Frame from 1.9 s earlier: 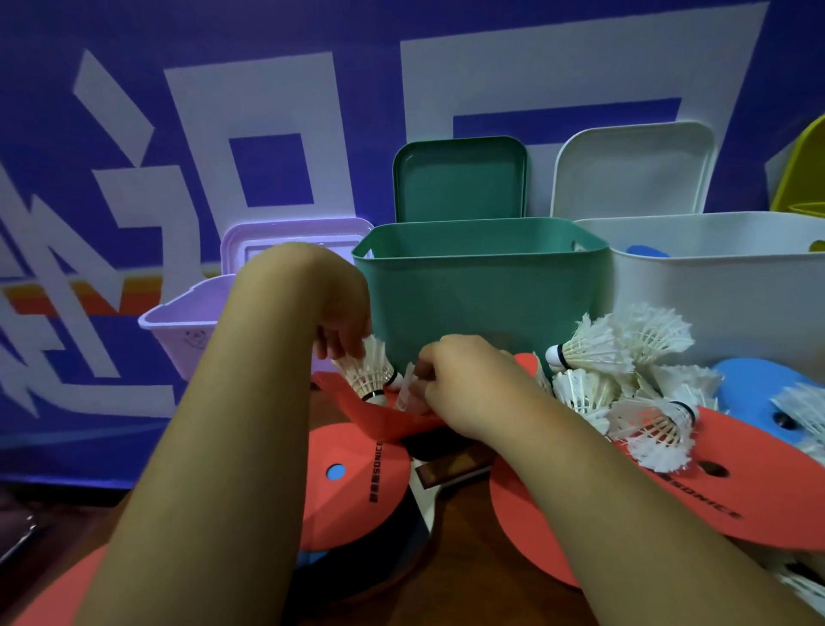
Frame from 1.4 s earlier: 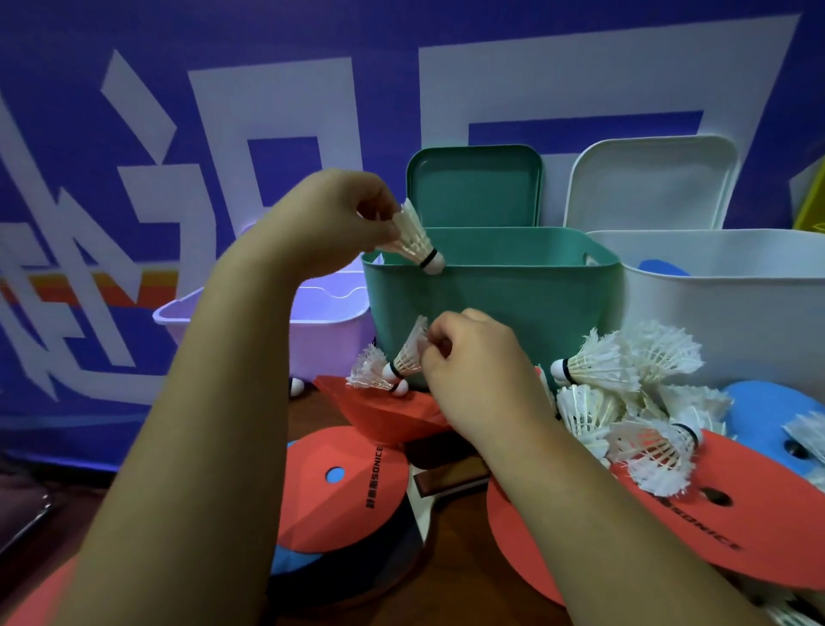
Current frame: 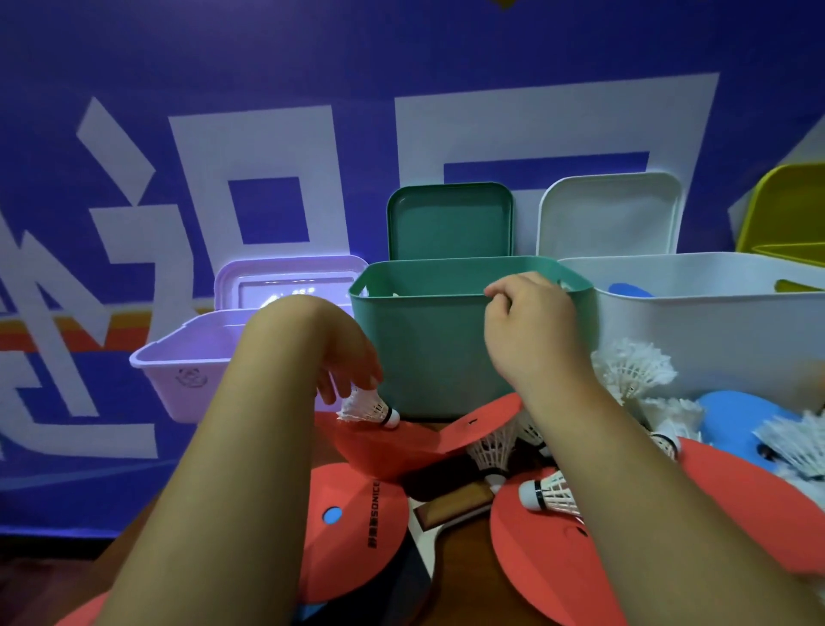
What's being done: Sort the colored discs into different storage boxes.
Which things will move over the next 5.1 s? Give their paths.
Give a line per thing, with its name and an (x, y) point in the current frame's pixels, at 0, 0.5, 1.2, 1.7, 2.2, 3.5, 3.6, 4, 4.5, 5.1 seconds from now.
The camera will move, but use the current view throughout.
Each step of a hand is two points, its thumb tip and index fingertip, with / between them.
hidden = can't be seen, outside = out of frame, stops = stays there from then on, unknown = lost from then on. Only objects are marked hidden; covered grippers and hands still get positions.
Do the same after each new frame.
white shuttlecock: (367, 408) (373, 410) (417, 252) hidden hidden hidden hidden hidden hidden hidden
flat red disc: (481, 421) (481, 421) (481, 421) (452, 454) (438, 411) (201, 294) (214, 331) hidden hidden hidden
bent red disc: (387, 439) (387, 439) (387, 439) (387, 439) (387, 439) (387, 439) (387, 439) (374, 437) (407, 379) (726, 240)
left hand: (367, 384)/(375, 380) (371, 389)/(378, 391) (393, 227)/(401, 220) (406, 272)/(410, 265) (405, 277)/(400, 283) (373, 438)/(349, 445) (363, 430)/(357, 435) (336, 406)/(330, 434) (359, 355)/(364, 364) (609, 301)/(648, 247)
right hand: (507, 301)/(489, 296) (476, 328)/(457, 329) (456, 385)/(442, 384) (482, 443)/(456, 441) (455, 372)/(448, 377) (292, 263)/(299, 273) (276, 315)/(280, 306) (318, 343)/(301, 356) (440, 359)/(427, 360) (802, 255)/(779, 233)

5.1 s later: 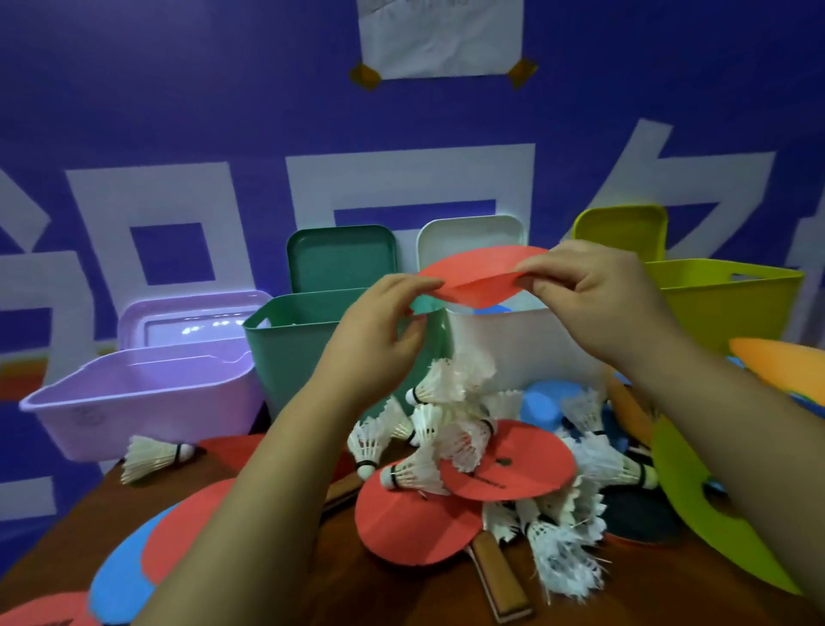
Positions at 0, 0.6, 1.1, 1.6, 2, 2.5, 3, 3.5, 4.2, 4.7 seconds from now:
bent red disc: (483, 275) (545, 292) hidden hidden hidden hidden hidden hidden hidden hidden
white shuttlecock: (438, 383) (438, 383) (438, 383) (445, 388) (442, 338) (403, 311) hidden hidden hidden hidden
white shuttlecock: (472, 369) (472, 369) (472, 369) (479, 364) (486, 341) (482, 338) (478, 338) (464, 330) hidden hidden
white shuttlecock: (465, 440) (465, 440) (465, 440) (465, 440) (465, 440) (465, 440) (465, 440) (465, 440) (466, 439) (476, 395)
left hand: (419, 320)/(439, 281) (466, 329)/(477, 302) (457, 356)/(465, 347) (445, 371)/(443, 381) (427, 337)/(431, 337) (398, 306)/(398, 293) (401, 323)/(408, 308) (453, 326)/(457, 317) (408, 306)/(405, 312) (392, 413)/(371, 420)
right hand: (527, 282)/(514, 269) (564, 278)/(553, 273) (503, 343)/(483, 344) (501, 374)/(487, 369) (505, 355)/(496, 352) (503, 354)/(495, 352) (502, 353)/(490, 350) (487, 339)/(476, 315) (468, 428)/(451, 424) (495, 370)/(477, 370)

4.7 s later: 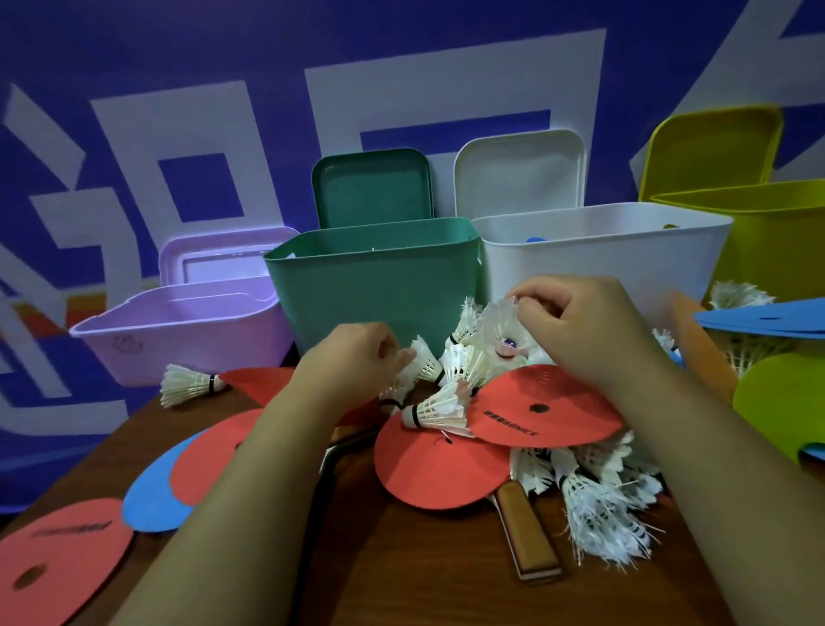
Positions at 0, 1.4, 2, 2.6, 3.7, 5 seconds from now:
white shuttlecock: (397, 385) (385, 300) (368, 282) (318, 242) hidden hidden
white shuttlecock: (424, 360) (418, 288) (422, 286) (431, 272) (384, 241) hidden
white shuttlecock: (462, 365) (462, 365) (462, 365) (462, 365) (462, 365) (394, 365)
white shuttlecock: (438, 410) (438, 410) (438, 410) (438, 410) (438, 410) (435, 379)
left hand: (412, 351)/(391, 359) (375, 286)/(373, 286) (339, 254)/(345, 258) (305, 236)/(312, 205) (308, 275)/(331, 249) (404, 362)/(389, 353)
right hand: (530, 304)/(509, 304) (475, 213)/(461, 226) (425, 283)/(454, 283) (433, 258)/(455, 270) (391, 214)/(386, 207) (461, 351)/(436, 354)

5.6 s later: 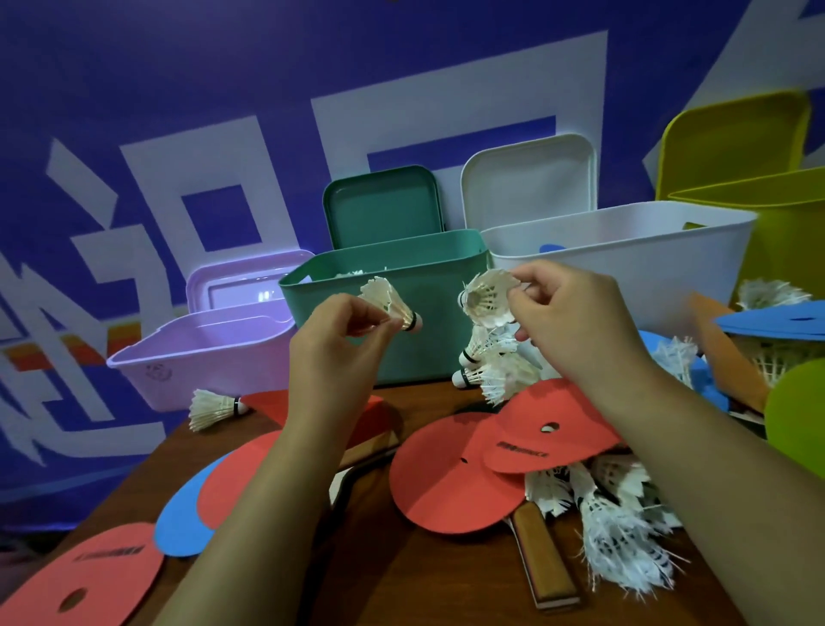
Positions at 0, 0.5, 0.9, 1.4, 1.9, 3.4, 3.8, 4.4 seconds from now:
white shuttlecock: (389, 303) (439, 243) hidden hidden hidden hidden hidden hidden
white shuttlecock: (489, 297) (494, 301) (497, 301) (462, 207) hidden hidden hidden hidden
flat red disc: (549, 427) (549, 427) (549, 427) (549, 427) (549, 427) (537, 339) (527, 327) (405, 276)
flat red disc: (458, 471) (458, 471) (458, 471) (458, 471) (458, 471) (457, 471) (458, 459) (353, 378)
left hand: (395, 323)/(381, 326) (420, 243)/(425, 244) (422, 253)/(414, 283) (427, 251)/(408, 286) (422, 251)/(410, 286) (477, 421)/(471, 409) (472, 418)/(456, 394) (327, 317)/(328, 327)
right hand: (518, 289)/(504, 287) (520, 284)/(512, 285) (526, 288)/(513, 290) (488, 204)/(474, 195) (497, 225)/(486, 232) (585, 281)/(579, 281) (578, 288)/(579, 280) (463, 252)/(461, 235)

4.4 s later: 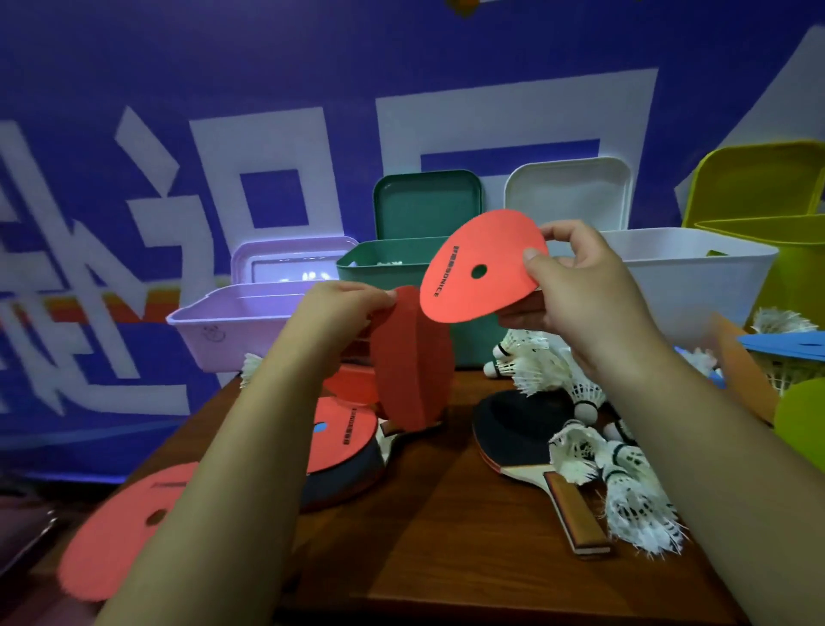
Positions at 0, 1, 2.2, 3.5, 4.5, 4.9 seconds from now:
flat red disc: (481, 268) (318, 267) hidden hidden hidden hidden
flat red disc: (410, 355) (226, 245) hidden hidden hidden hidden
flat red disc: hidden (404, 401) (404, 401) (332, 392) (322, 350) (279, 278)
flat red disc: (135, 523) (135, 523) (135, 523) (120, 432) hidden hidden
left hand: (395, 298)/(394, 307) (181, 255)/(181, 256) (202, 404)/(198, 398) (135, 355)/(138, 358) (211, 317)/(215, 292) (215, 334)/(232, 335)
right hand: (532, 254)/(530, 239) (364, 272)/(353, 245) (331, 297)/(294, 305) (327, 336)/(332, 328) (334, 311)/(340, 307) (309, 262)/(299, 258)

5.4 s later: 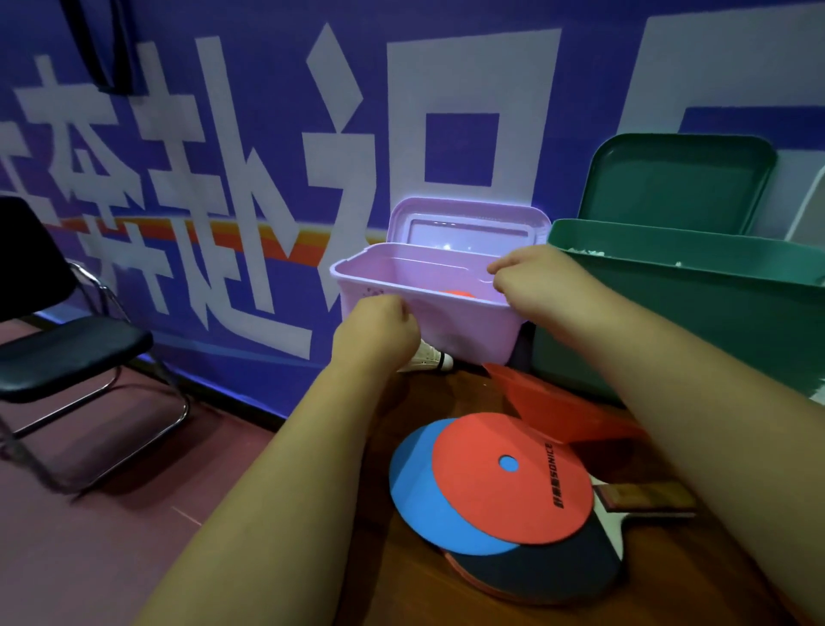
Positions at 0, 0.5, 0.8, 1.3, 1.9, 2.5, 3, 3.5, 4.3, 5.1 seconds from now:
folded red disc: (561, 408) (541, 406) (558, 415) (623, 387) (610, 338) outside outside hidden hidden hidden
flat red disc: (511, 472) (511, 472) (518, 483) (546, 452) (474, 226) hidden hidden hidden hidden hidden
white shuttlecock: hidden hidden hidden hidden hidden outside outside outside outside (775, 198)
left hand: (397, 318)/(398, 334) (491, 396)/(482, 386) (496, 442)/(507, 410) (515, 362)/(515, 367) (431, 238)/(417, 242) (625, 251)/(651, 242) outside outside outside (743, 192)/(747, 202)
right hand: (508, 279)/(490, 277) (539, 411)/(547, 403) (599, 422)/(594, 433) (670, 406)/(656, 404) (689, 365)/(666, 362) outside outside outside outside outside

